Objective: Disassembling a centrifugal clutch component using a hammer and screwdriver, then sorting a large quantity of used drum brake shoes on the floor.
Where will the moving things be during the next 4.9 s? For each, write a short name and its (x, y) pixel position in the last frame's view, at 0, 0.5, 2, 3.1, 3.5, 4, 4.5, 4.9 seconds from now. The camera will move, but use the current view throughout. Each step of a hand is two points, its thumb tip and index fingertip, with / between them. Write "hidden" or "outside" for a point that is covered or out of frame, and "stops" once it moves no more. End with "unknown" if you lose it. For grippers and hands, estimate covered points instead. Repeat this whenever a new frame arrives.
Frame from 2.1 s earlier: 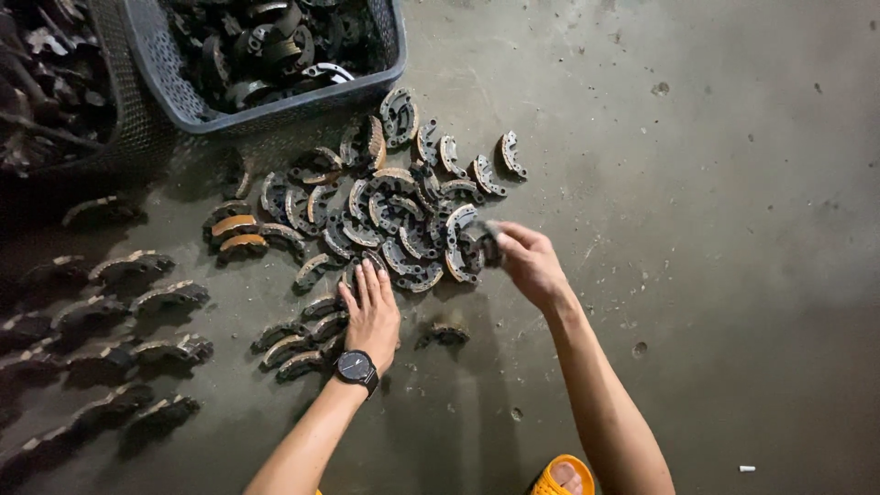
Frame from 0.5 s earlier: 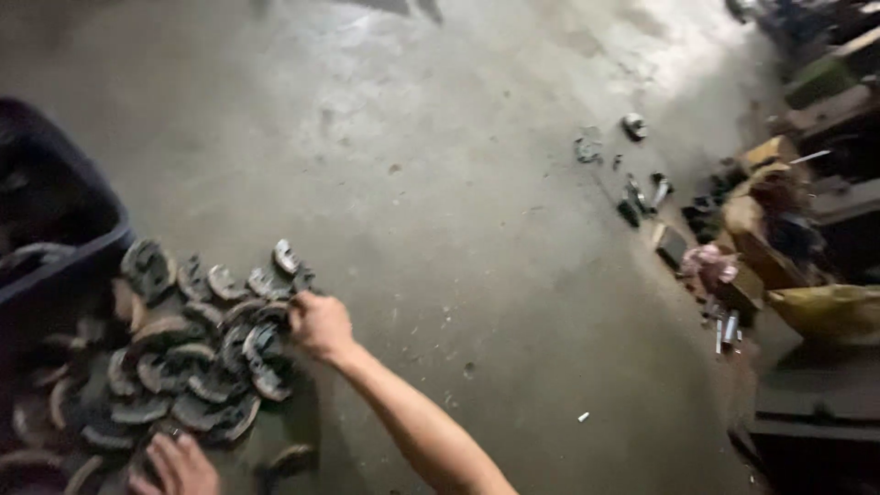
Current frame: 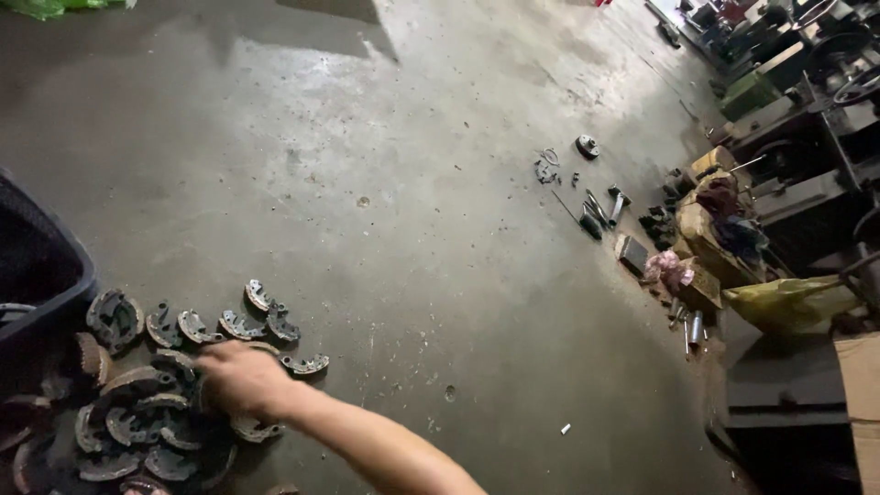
bright silver brake shoe: hidden hidden (189, 400) (160, 410) stops
right hand: (215, 384)/(193, 362) (158, 433)/(153, 404) (223, 411)/(220, 399) (287, 409)/(268, 364) (289, 403)/(268, 361) (293, 419)/(291, 358) (320, 425)/(306, 374) (312, 433)/(314, 373)

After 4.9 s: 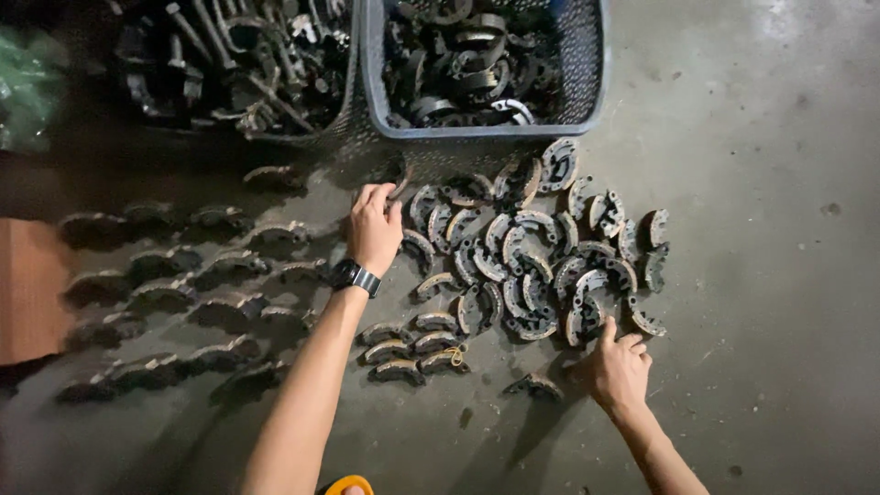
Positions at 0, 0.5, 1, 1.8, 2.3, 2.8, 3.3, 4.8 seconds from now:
brake shoe with tan lining: (529, 182) (529, 182) (529, 182) (547, 177) (562, 248) (532, 289) (538, 367) (521, 363)
left hand: (397, 203)/(392, 188) (467, 202)/(483, 182) (501, 184)/(493, 175) (512, 195)/(509, 182) (513, 255)/(526, 230) (521, 299)/(521, 278) (533, 373)/(541, 363) (434, 210)/(429, 192)
right hand: (582, 360)/(616, 317) (578, 363)/(610, 321) (585, 361)/(610, 323) (578, 364)/(608, 324) (596, 354)/(622, 320) (598, 330)/(620, 296) (579, 319)/(609, 276) (576, 330)/(608, 285)

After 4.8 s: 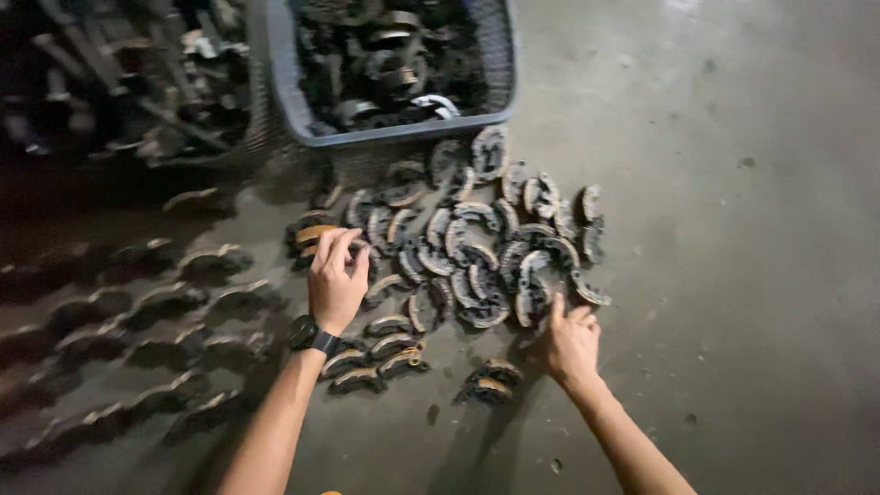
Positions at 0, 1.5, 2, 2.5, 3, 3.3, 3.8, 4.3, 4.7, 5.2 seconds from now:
left hand: (366, 251)/(358, 233) (536, 211)/(535, 209) (505, 196)/(512, 191) (508, 221)/(519, 217) (496, 208)/(507, 195) (497, 206)/(509, 193) (475, 206)/(487, 193) (459, 232)/(468, 218) (451, 246)/(460, 232) (423, 244)/(428, 229)
right hand: (539, 344)/(565, 293) (559, 336)/(578, 294) (561, 335)/(574, 296) (558, 333)/(574, 294) (555, 325)/(573, 288) (558, 325)/(576, 287) (554, 335)/(581, 283) (552, 325)/(581, 280) (553, 326)/(583, 275) (562, 323)/(585, 275)

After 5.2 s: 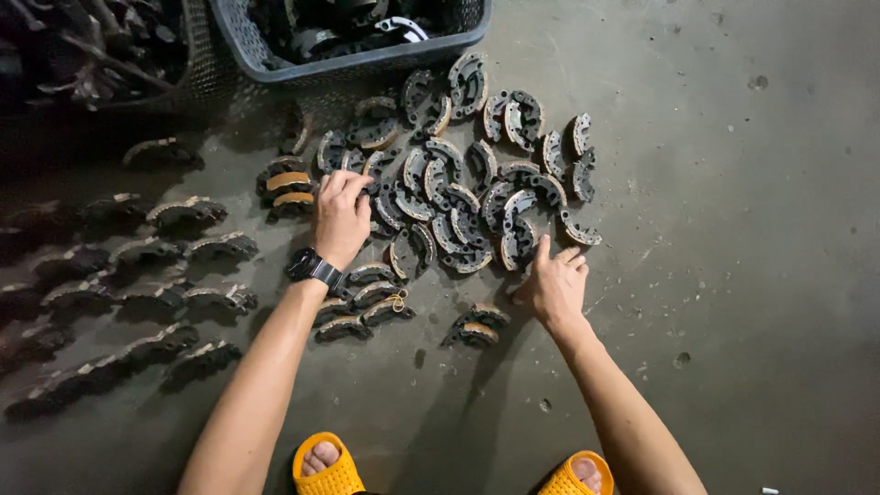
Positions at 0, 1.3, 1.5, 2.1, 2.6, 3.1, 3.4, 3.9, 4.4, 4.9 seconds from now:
worn grey brake shoe: (579, 231) (579, 231) (579, 231) (579, 231) (579, 231) (579, 231) (579, 231) (579, 231) (579, 231) (539, 288)
brake shoe with orange lining: (440, 115) (440, 115) (440, 115) (421, 177) (411, 183) (393, 181) (402, 177) (402, 164) stops
left hand: (364, 197)/(368, 181) (401, 201)/(402, 186) (405, 200)/(405, 185) (425, 178)/(417, 175) (406, 182)/(416, 183) (396, 188)/(393, 173) (417, 188)/(412, 166) (406, 340)/(411, 320) (404, 353)/(410, 322) (402, 354)/(413, 322)
right hand: (527, 287)/(551, 234) (520, 311)/(549, 253) (514, 317)/(542, 258) (507, 347)/(530, 296) (498, 341)/(527, 289) (492, 334)/(514, 285) (492, 337)/(512, 285) (489, 334)/(514, 282) (518, 306)/(523, 292) (536, 292)/(543, 271)

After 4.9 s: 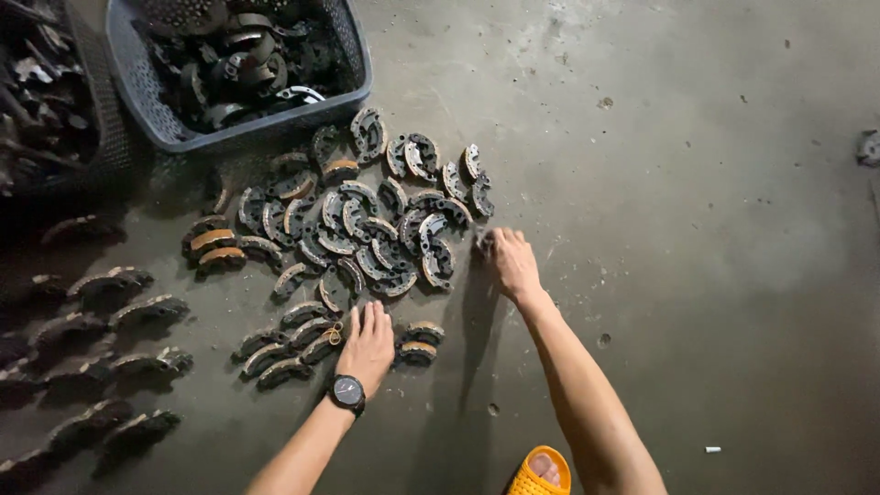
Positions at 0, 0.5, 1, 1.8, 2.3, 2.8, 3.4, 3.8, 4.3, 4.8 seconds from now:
worn grey brake shoe: (487, 242) (474, 256) (502, 213) stops
bright silver brake shoe: (430, 228) (430, 228) (430, 228) (448, 230) (333, 423) stops
grey brake shoe with pale lining: (396, 286) (396, 286) (396, 286) (396, 286) (414, 269) (435, 248) (385, 234) hidden hidden hidden
left hand: (378, 340)/(382, 308) (379, 336)/(382, 304) (386, 329)/(388, 298) (388, 325)/(386, 295) (388, 324)/(385, 293) (388, 324)/(384, 293) (389, 330)/(382, 299) (392, 338)/(386, 308) (399, 354)/(389, 321) (411, 389)/(401, 357)
right hand: (488, 251)/(491, 231) (486, 258)/(474, 247) (458, 234)/(466, 218) (462, 257)/(464, 237) (428, 288)/(427, 268) (444, 256)/(439, 241) (414, 250)/(402, 235) (386, 283)/(379, 264) (347, 296)/(338, 279) (308, 303)/(305, 291)

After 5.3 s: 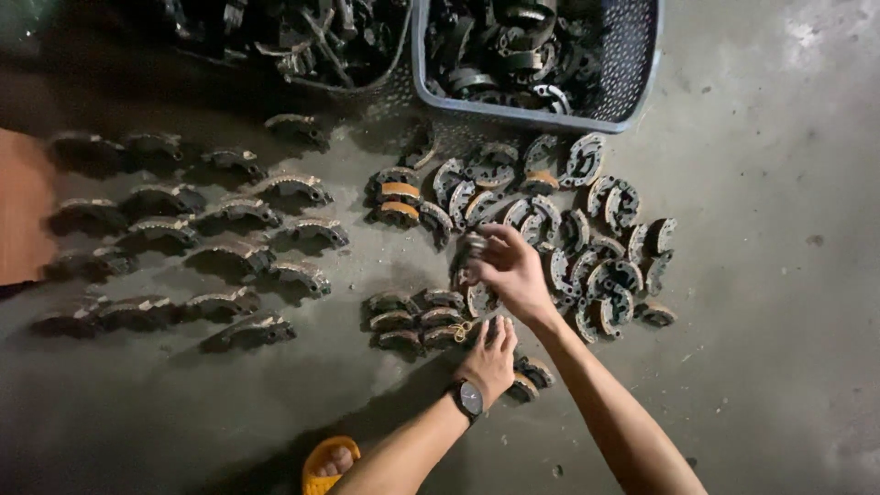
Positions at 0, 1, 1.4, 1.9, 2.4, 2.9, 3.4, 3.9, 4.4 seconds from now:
dark brake shoe with brown lining: (474, 253) (439, 280) stops
left hand: (510, 357)/(509, 321) (520, 376)/(520, 340) (522, 381)/(523, 345) (514, 366)/(516, 332) (486, 357)/(487, 322) (476, 331)/(481, 300) (475, 296)/(482, 265) (461, 282)/(477, 256) (470, 281)/(484, 256)
right hand: (470, 269)/(471, 240) (473, 262)/(477, 243) (466, 229)/(470, 217) (438, 253)/(442, 244) (445, 240)/(449, 230) (444, 219)/(446, 208) (459, 220)/(459, 209) (514, 247)/(511, 232) (564, 249)/(567, 239)

